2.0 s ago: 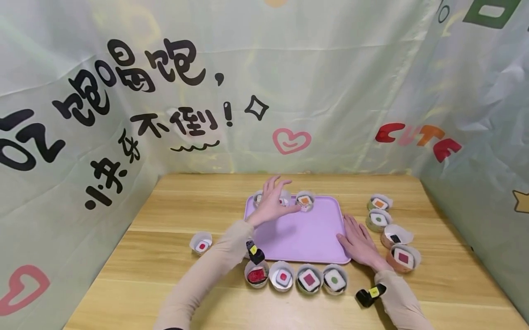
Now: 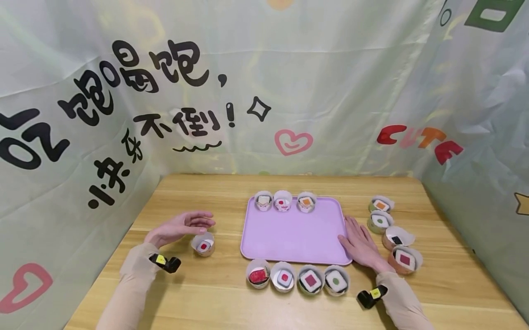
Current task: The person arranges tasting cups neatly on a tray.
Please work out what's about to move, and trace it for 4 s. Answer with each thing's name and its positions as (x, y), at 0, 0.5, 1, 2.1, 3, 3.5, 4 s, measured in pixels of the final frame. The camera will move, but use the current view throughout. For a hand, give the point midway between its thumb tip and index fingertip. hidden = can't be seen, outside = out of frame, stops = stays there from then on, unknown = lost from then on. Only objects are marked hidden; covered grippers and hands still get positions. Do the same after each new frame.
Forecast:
paper cup with red-centered sushi: (203, 245) (203, 245) (204, 244) (209, 237) (217, 227) (225, 217) (236, 207)
left hand: (212, 225) (211, 240) (212, 248) (217, 241) (224, 226) (233, 218) (244, 210)

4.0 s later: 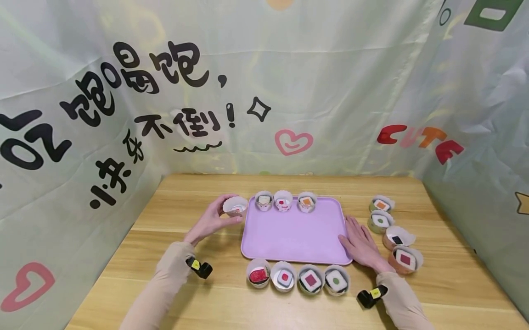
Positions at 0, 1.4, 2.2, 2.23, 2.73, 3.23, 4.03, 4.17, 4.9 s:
paper cup with red-centered sushi: (236, 207) (284, 195) (308, 193) (309, 194) (318, 197) (327, 199) (329, 203) stops
left hand: (244, 210) (294, 198) (317, 198) (318, 198) (326, 200) (334, 201) stops

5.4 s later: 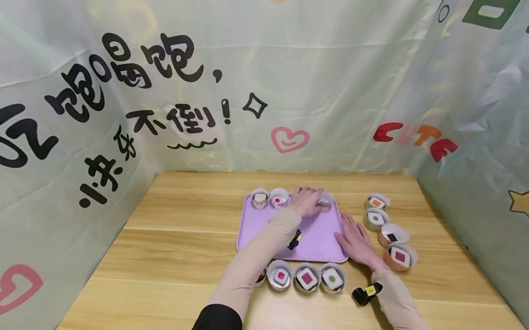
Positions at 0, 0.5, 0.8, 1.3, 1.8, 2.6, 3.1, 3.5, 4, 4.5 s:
left hand: (329, 199) (328, 198) (329, 199) (324, 198) (324, 201) (315, 205) (304, 207) (287, 210) (261, 208) (244, 220)

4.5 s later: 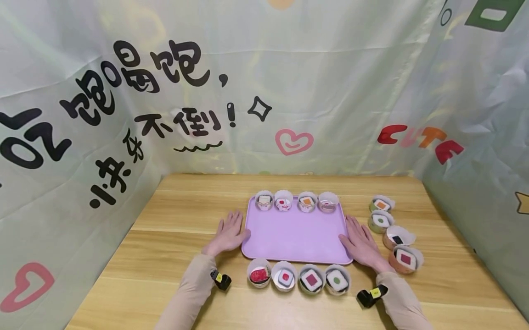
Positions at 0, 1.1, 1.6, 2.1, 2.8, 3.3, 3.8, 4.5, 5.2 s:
paper cup with orange-centered sushi: (382, 205) (382, 205) (382, 205) hidden hidden hidden (378, 200) (376, 192) (371, 183)

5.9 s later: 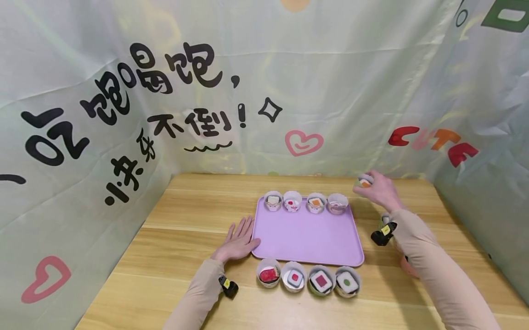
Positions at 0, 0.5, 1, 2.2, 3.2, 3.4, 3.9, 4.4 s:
paper cup with orange-centered sushi: (366, 182) (344, 185) (323, 198) (292, 210) (284, 221) stops
right hand: (364, 182) (344, 185) (323, 198) (290, 217) (278, 218) (281, 217) (294, 220) (288, 224)

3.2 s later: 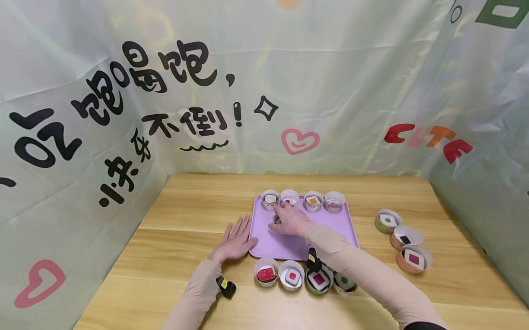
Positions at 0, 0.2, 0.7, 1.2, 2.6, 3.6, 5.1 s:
paper cup with orange-centered sushi: (281, 220) (281, 224) (283, 224) (282, 224) (271, 218) stops
right hand: (275, 217) (278, 216) (291, 219) (285, 223) (272, 216) (271, 214) (276, 214)

